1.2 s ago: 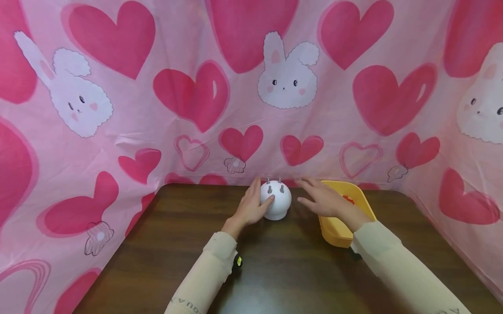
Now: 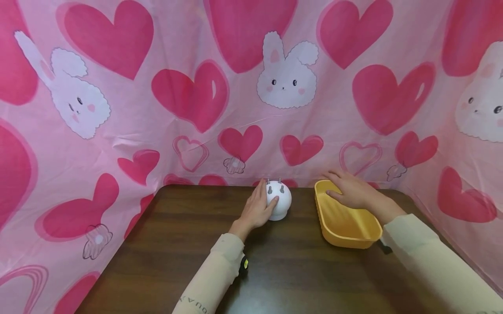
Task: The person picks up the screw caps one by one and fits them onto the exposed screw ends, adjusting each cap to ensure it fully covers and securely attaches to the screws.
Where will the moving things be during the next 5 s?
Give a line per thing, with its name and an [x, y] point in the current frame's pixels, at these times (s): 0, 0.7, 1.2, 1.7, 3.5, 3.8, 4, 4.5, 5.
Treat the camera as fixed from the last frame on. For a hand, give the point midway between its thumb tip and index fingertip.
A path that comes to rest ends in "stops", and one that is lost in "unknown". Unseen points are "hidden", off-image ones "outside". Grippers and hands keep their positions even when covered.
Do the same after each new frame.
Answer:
right hand: [325, 184] [337, 191] [348, 199] [351, 202] unknown

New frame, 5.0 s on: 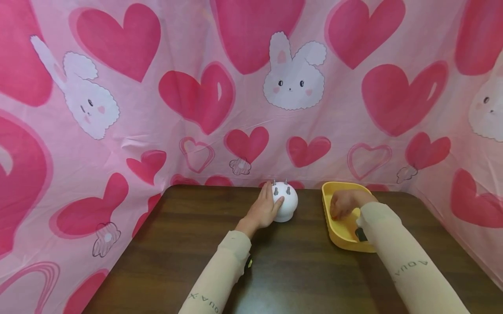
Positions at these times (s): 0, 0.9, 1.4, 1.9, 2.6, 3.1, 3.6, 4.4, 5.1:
small red screw cap: [333, 217] [331, 207] [331, 203] [329, 201] [323, 195] [318, 190] [309, 183] [300, 179] [293, 178]
right hand: [336, 219] [333, 208] [334, 204] [332, 199] [324, 193] [317, 186] [309, 182] [300, 177] [293, 176]

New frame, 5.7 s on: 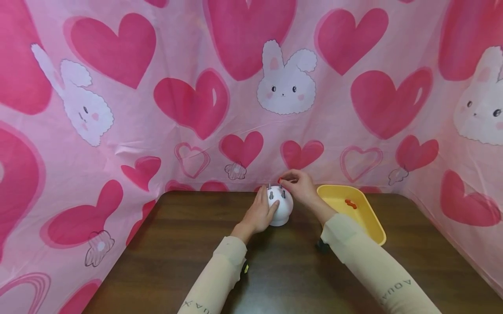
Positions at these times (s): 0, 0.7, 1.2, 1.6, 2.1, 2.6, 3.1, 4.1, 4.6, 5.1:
small red screw cap: [280, 181] [274, 182] [272, 182] [270, 184] stops
right hand: [281, 180] [276, 180] [273, 181] [272, 182] [271, 184] [271, 185] [273, 183] [292, 188] [306, 195] [317, 196]

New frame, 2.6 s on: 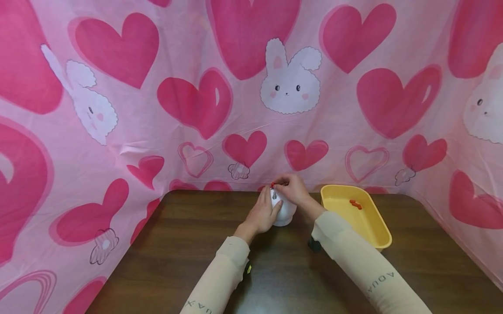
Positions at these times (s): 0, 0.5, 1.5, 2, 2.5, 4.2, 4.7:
right hand: [275, 185] [277, 183] [296, 189] [310, 195] [321, 197] [350, 206] [353, 208]

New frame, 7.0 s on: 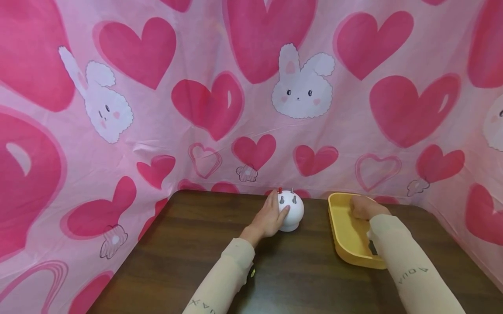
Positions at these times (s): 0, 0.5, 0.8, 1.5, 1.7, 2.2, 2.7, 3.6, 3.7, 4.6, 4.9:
small red screw cap: hidden hidden [343, 216] [335, 213] [335, 213] [334, 212] [334, 213] [334, 211] [333, 210] [330, 206] [326, 204]
right hand: [360, 214] [352, 216] [347, 216] [339, 214] [337, 214] [336, 213] [336, 212] [337, 210] [336, 210] [331, 206] [328, 204]

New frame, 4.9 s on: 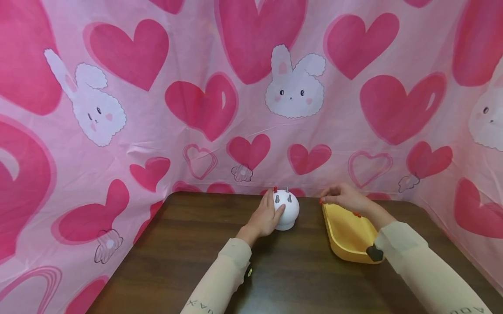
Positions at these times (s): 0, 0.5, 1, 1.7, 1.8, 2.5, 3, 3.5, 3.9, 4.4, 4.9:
small red screw cap: [321, 201] [314, 200] [307, 200] [302, 190] [300, 189] [291, 182] [288, 185] [287, 187] stops
right hand: [323, 202] [315, 200] [308, 200] [300, 191] [299, 189] [293, 182] [291, 184] [289, 185] stops

